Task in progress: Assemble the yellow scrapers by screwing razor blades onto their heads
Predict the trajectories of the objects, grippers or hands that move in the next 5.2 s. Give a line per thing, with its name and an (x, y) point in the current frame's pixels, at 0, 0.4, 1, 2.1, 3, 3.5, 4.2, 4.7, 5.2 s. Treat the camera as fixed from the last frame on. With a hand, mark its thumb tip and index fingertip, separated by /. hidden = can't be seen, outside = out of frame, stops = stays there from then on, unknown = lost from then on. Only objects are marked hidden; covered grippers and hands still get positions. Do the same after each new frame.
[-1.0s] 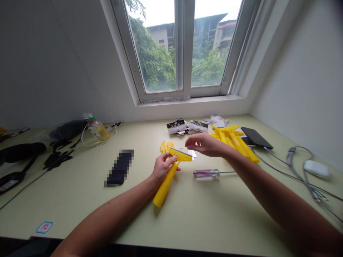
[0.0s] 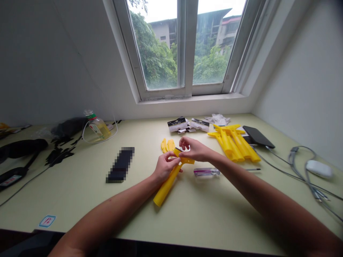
screwdriver with clear purple handle: (216, 172) (216, 172) (224, 150) (208, 127) (209, 146) (204, 143) (206, 141) (207, 141) (203, 137)
left hand: (182, 159)/(178, 158) (180, 155)/(177, 156) (179, 155)/(177, 156) (179, 155)/(176, 157) (180, 156)/(175, 157) (179, 156)/(174, 158) (179, 157)/(176, 156) (180, 157)/(175, 158) (176, 154)/(172, 155)
right hand: (181, 154)/(181, 148) (190, 153)/(188, 148) (219, 142)/(221, 140) (215, 118)/(220, 114) (226, 150)/(216, 140) (216, 148)/(215, 135) (221, 140)/(217, 133) (222, 139)/(218, 133) (217, 132)/(211, 121)

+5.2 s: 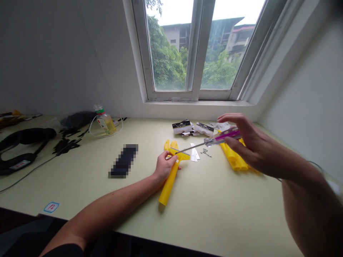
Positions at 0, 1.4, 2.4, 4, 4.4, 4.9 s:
screwdriver with clear purple handle: (211, 141) (209, 141) (214, 140) (207, 147) (205, 151) (206, 152)
right hand: (225, 138)/(220, 126) (222, 145)/(217, 131) (225, 139)/(222, 123) (220, 151)/(224, 140) (226, 159)/(217, 141) (229, 155)/(221, 143)

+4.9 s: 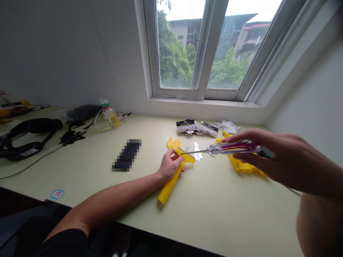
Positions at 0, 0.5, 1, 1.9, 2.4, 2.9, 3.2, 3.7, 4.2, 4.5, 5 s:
yellow scraper with razor blade: (174, 178) (175, 176) (175, 177) (174, 165) (181, 172) (181, 177) (181, 177) (181, 179) (180, 171) (182, 170) (183, 166)
screwdriver with clear purple handle: (216, 150) (250, 156) (228, 163) (238, 182) stops
left hand: (185, 156)/(179, 156) (185, 156)/(180, 155) (187, 156)/(181, 156) (180, 149)/(178, 146) (194, 163)/(188, 151) (197, 169)/(192, 158) (197, 170)/(191, 157) (198, 172)/(195, 160) (190, 165)/(191, 149) (189, 166)/(195, 153) (189, 167)/(193, 150)
right hand: (236, 155)/(229, 143) (259, 139)/(254, 131) (217, 152)/(220, 152) (193, 153)/(193, 155) (200, 147)/(202, 149) (191, 153)/(194, 155) (191, 152)/(194, 148) (191, 155)/(193, 153) (191, 151)/(195, 151) (191, 151)/(195, 151) (201, 141)/(199, 146)

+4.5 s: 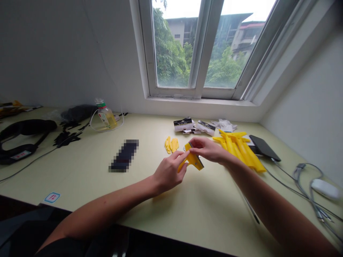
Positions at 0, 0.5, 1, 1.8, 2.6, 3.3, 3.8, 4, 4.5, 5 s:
yellow scraper with razor blade: (180, 169) (180, 165) (178, 167) (172, 172) (174, 173) (171, 170) (171, 171) stops
screwdriver with clear purple handle: (235, 181) (235, 181) (235, 181) (235, 181) (235, 181) (235, 181) (228, 166) (229, 166) (242, 147) (245, 127)
left hand: (187, 165)/(192, 152) (187, 166)/(190, 149) (192, 166)/(187, 148) (185, 164)/(186, 158) (185, 167)/(189, 158) (183, 157)/(185, 151) (184, 157)/(185, 151) (184, 158)/(186, 151) (184, 158)/(187, 152) (186, 160)/(188, 156)
right hand: (188, 150)/(192, 150) (198, 140)/(196, 145) (214, 155)/(213, 156) (193, 151)/(192, 152) (192, 152)/(194, 151) (205, 143)/(206, 142) (218, 153)/(218, 148) (221, 156)/(219, 155) (239, 127)/(237, 128) (260, 111)/(271, 108)

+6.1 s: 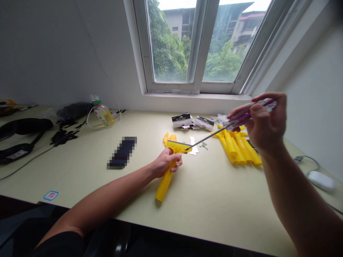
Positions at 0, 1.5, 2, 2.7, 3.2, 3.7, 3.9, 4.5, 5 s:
screwdriver with clear purple handle: (234, 123) hidden hidden (221, 128) (222, 128) (223, 127) (225, 126) (225, 130) (242, 132)
left hand: (184, 156)/(187, 153) (180, 152)/(180, 148) (179, 151)/(177, 147) (180, 150)/(178, 147) (180, 150)/(178, 147) (180, 151)/(178, 147) (179, 150)/(177, 147) (180, 150)/(176, 150) (182, 152)/(181, 154)

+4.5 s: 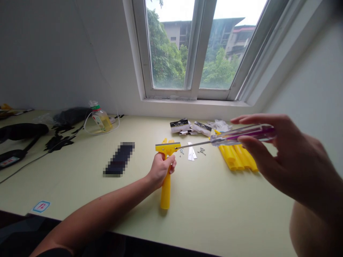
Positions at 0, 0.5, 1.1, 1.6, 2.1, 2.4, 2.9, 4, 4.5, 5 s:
yellow scraper with razor blade: (167, 176) (169, 178) (165, 163) (167, 143) (163, 143) (161, 144) (160, 143) (164, 147) stops
screwdriver with clear purple handle: (220, 140) (235, 141) (223, 133) (226, 119) (217, 120) (212, 124) (216, 123) hidden (221, 120) (217, 120)
left hand: (178, 156)/(174, 156) (181, 159)/(179, 161) (173, 145)/(171, 148) (175, 129)/(173, 131) (170, 129)/(169, 133) (170, 130)/(168, 132) (169, 129)/(168, 131) (174, 131)/(172, 132) (171, 129)/(169, 132) (171, 129)/(167, 129)
right hand: (242, 143)/(242, 124) (246, 132)/(291, 99) (250, 127)/(243, 113) (246, 111)/(246, 105) (230, 117)/(230, 116) (229, 119)/(235, 109) (233, 116)/(237, 111) unknown

